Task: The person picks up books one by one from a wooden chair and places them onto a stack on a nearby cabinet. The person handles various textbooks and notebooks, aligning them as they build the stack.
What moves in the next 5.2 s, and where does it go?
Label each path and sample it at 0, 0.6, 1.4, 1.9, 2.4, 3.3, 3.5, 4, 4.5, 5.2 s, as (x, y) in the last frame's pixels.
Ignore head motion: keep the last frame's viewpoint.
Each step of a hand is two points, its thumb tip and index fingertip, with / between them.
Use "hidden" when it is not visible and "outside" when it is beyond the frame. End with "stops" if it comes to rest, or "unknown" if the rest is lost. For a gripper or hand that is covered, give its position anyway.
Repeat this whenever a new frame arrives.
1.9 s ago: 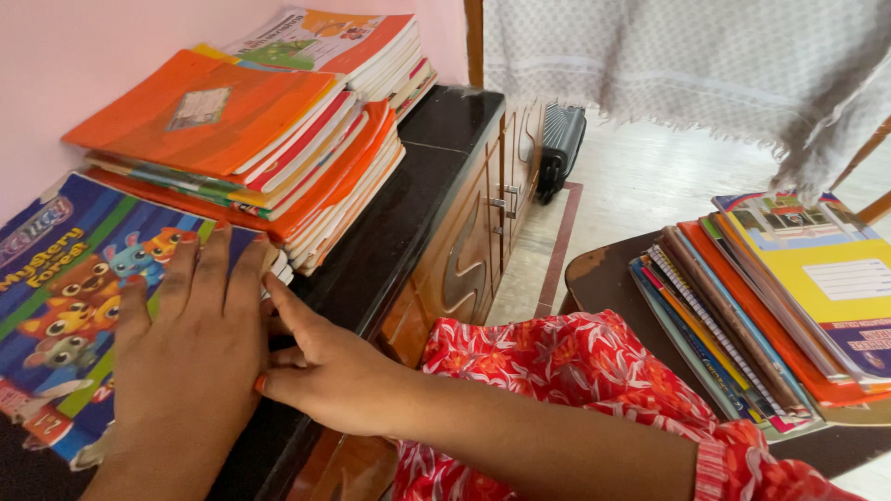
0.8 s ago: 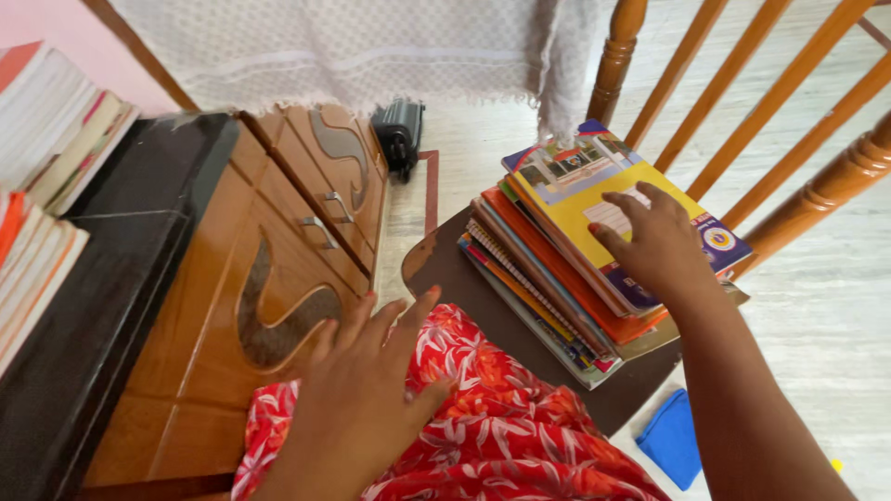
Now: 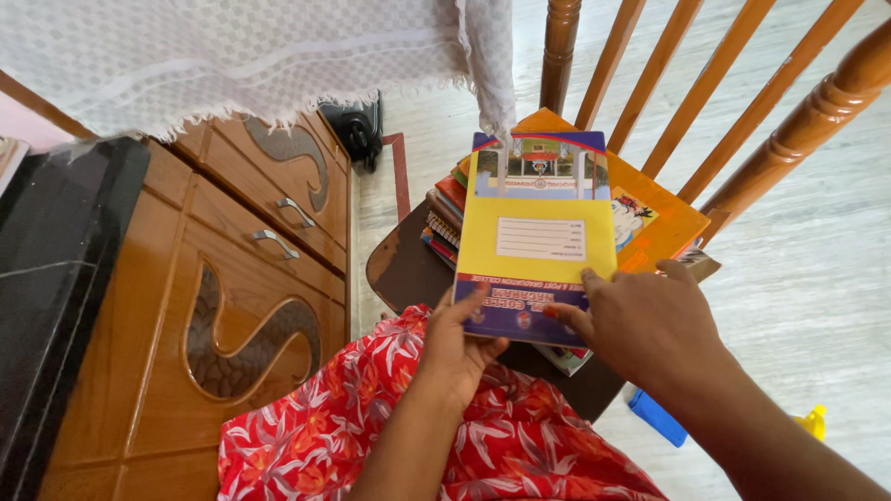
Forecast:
yellow and purple college notebook: (537, 237) (520, 231) (465, 351) (163, 481) outside outside outside outside outside outside
left hand: (480, 286)/(487, 280) (474, 311)/(452, 274) (369, 422)/(352, 325) outside outside outside outside outside outside outside/(149, 400)
right hand: (556, 315)/(597, 289) (469, 362)/(472, 290) (553, 228)/(585, 166) (444, 362)/(428, 322) outside outside outside outside outside (192, 449)/(140, 346)

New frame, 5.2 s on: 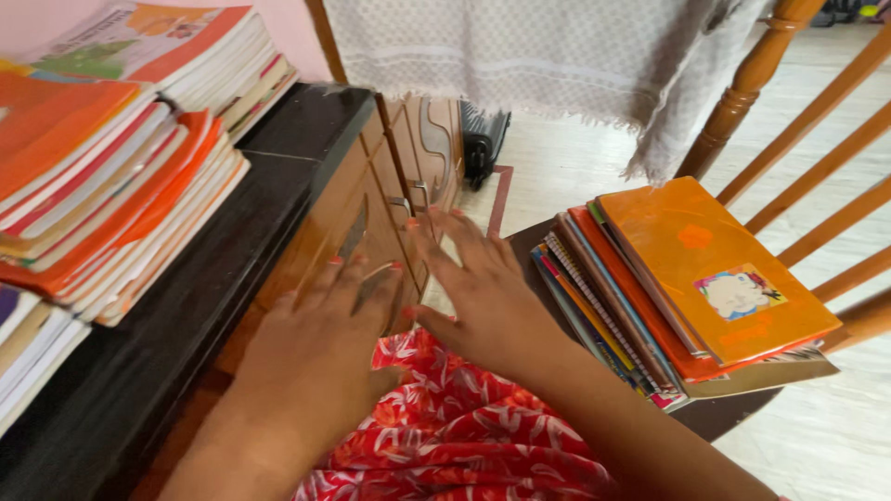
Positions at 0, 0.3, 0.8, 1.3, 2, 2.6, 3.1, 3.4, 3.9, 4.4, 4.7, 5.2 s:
orange-covered notebook with cartoon label: (711, 264) (711, 264) (690, 260) (647, 289) (687, 330) (633, 359) (549, 264) (498, 279) (200, 223) outside outside outside
left hand: (396, 374)/(391, 270) (560, 366)/(563, 269) (701, 364)/(646, 301) (626, 323)/(610, 305) (633, 370)/(647, 319) (516, 299)/(511, 262) (526, 309)/(514, 279) (539, 340)/(516, 296) (47, 276)/(93, 223) outside outside outside
right hand: (413, 315)/(415, 225) (618, 263)/(642, 206) (729, 281)/(764, 256) (686, 337)/(712, 305) (727, 269)/(767, 218) (761, 285)/(734, 266) (701, 291)/(698, 279) (641, 314)/(649, 277) (466, 312)/(469, 255) (49, 437)/(106, 345) outside outside/(2, 311)

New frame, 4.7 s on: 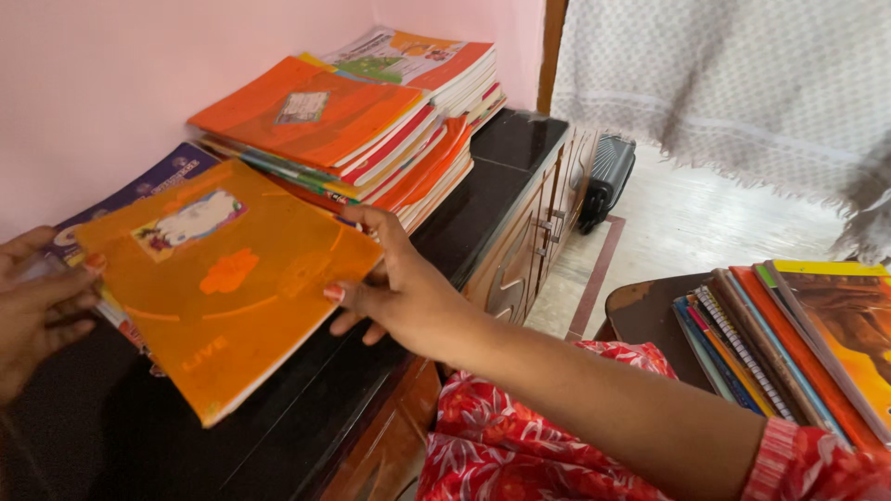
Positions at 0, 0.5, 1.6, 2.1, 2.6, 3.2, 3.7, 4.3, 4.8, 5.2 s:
orange-covered notebook with cartoon label: (223, 271) (207, 229) (192, 225) (174, 226) (205, 230) stops
orange and yellow Buddha notebook: (842, 334) (842, 334) (842, 334) (842, 334) (842, 334) (865, 358) (857, 371) (830, 373) (852, 385) (865, 432)
left hand: (104, 266)/(77, 250) (123, 246)/(115, 235) (123, 253)/(124, 237) (216, 268)/(192, 235) (505, 364)/(476, 258) (795, 450)/(760, 355) (822, 417)/(794, 409) (798, 410)/(797, 403) (778, 402)/(785, 404) (822, 409)/(831, 409)
right hand: (335, 289)/(348, 218) (315, 258)/(346, 222) (329, 301)/(320, 237) (384, 366)/(375, 307) (554, 382)/(554, 310) outside (870, 399)/outside (813, 449)/(831, 436) (813, 430)/(826, 374) outside

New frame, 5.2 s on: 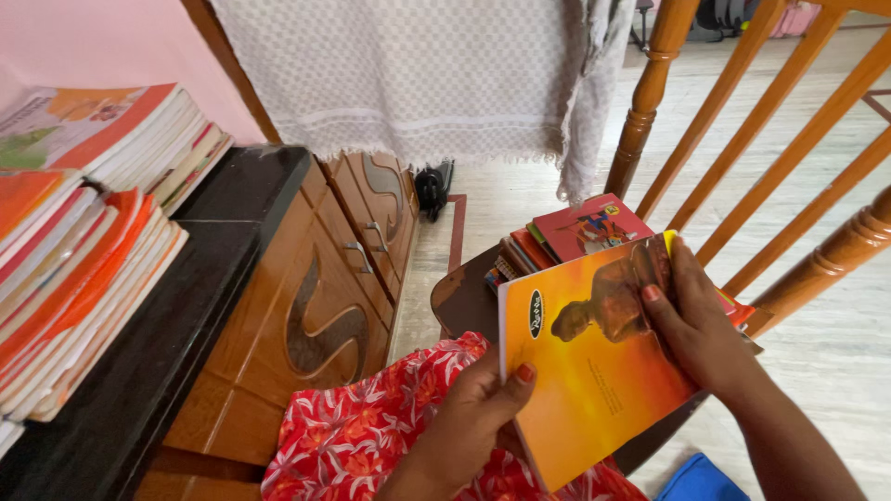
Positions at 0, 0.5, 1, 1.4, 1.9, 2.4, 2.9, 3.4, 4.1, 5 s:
orange and yellow Buddha notebook: (599, 355) (393, 406) (20, 482) outside outside outside outside outside outside outside
left hand: (525, 367)/(549, 356) (160, 455)/(218, 399) outside outside outside outside outside outside outside (442, 469)/(400, 372)
right hand: (652, 295)/(681, 243) (519, 384)/(494, 327) outside/(136, 431) outside outside outside outside outside outside (439, 316)/(456, 256)

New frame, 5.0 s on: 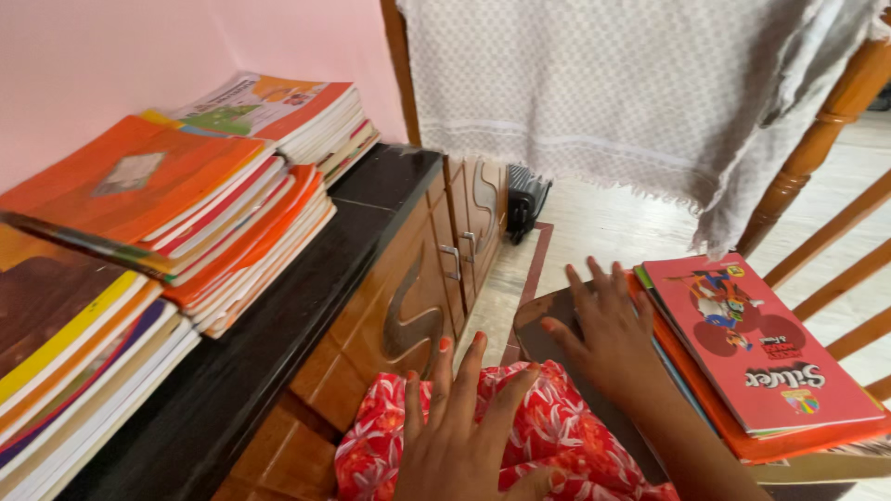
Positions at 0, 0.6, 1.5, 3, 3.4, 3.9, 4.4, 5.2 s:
pink Mickey Mouse and Friends notebook: (752, 337) (735, 329) (702, 326) (400, 314) outside outside outside outside
left hand: (557, 472)/(524, 370) (682, 428)/(651, 352) (595, 380)/(604, 369) (446, 426)/(434, 370) (81, 483)/(4, 426) outside outside (113, 485)/outside
right hand: (549, 326)/(574, 272) (720, 361)/(751, 332) (624, 421)/(636, 369) (523, 418)/(517, 356) (326, 412)/(334, 340) outside/(114, 431) (27, 450)/(29, 340) (0, 482)/outside

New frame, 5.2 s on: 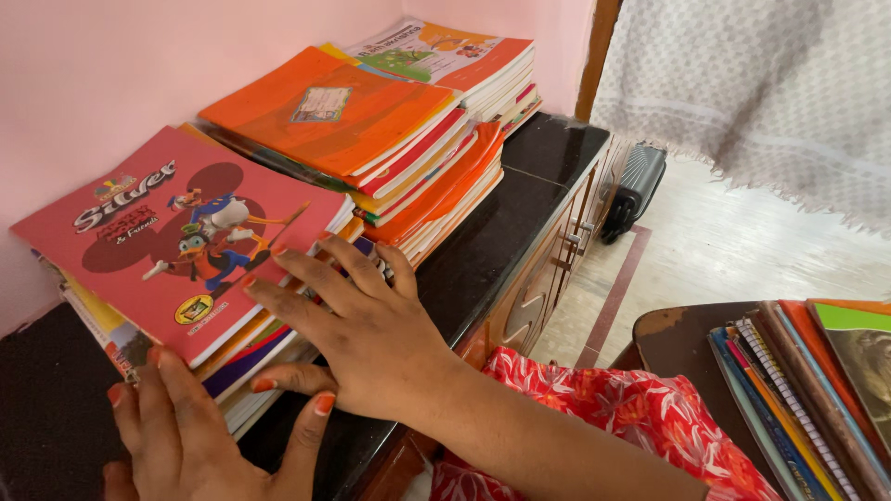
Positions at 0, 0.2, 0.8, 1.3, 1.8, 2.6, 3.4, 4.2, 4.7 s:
pink Mickey Mouse and Friends notebook: (181, 234) (188, 237) (175, 235) (183, 233) (192, 241) (387, 235) stops
green Buddha notebook: (863, 369) (863, 369) (863, 369) (863, 369) (863, 369) (863, 369) outside outside outside
left hand: (319, 410)/(156, 355) (323, 409)/(149, 357) (339, 414)/(171, 357) (337, 424)/(183, 354) (336, 417)/(187, 350) (680, 437)/(616, 317) outside/(849, 492) (833, 474)/(829, 494) (617, 382)/(622, 391)
right hand: (261, 386)/(261, 287) (263, 385)/(247, 302) (261, 401)/(235, 292) (266, 379)/(271, 285) (274, 382)/(270, 278) (596, 429)/(609, 348) outside outside outside

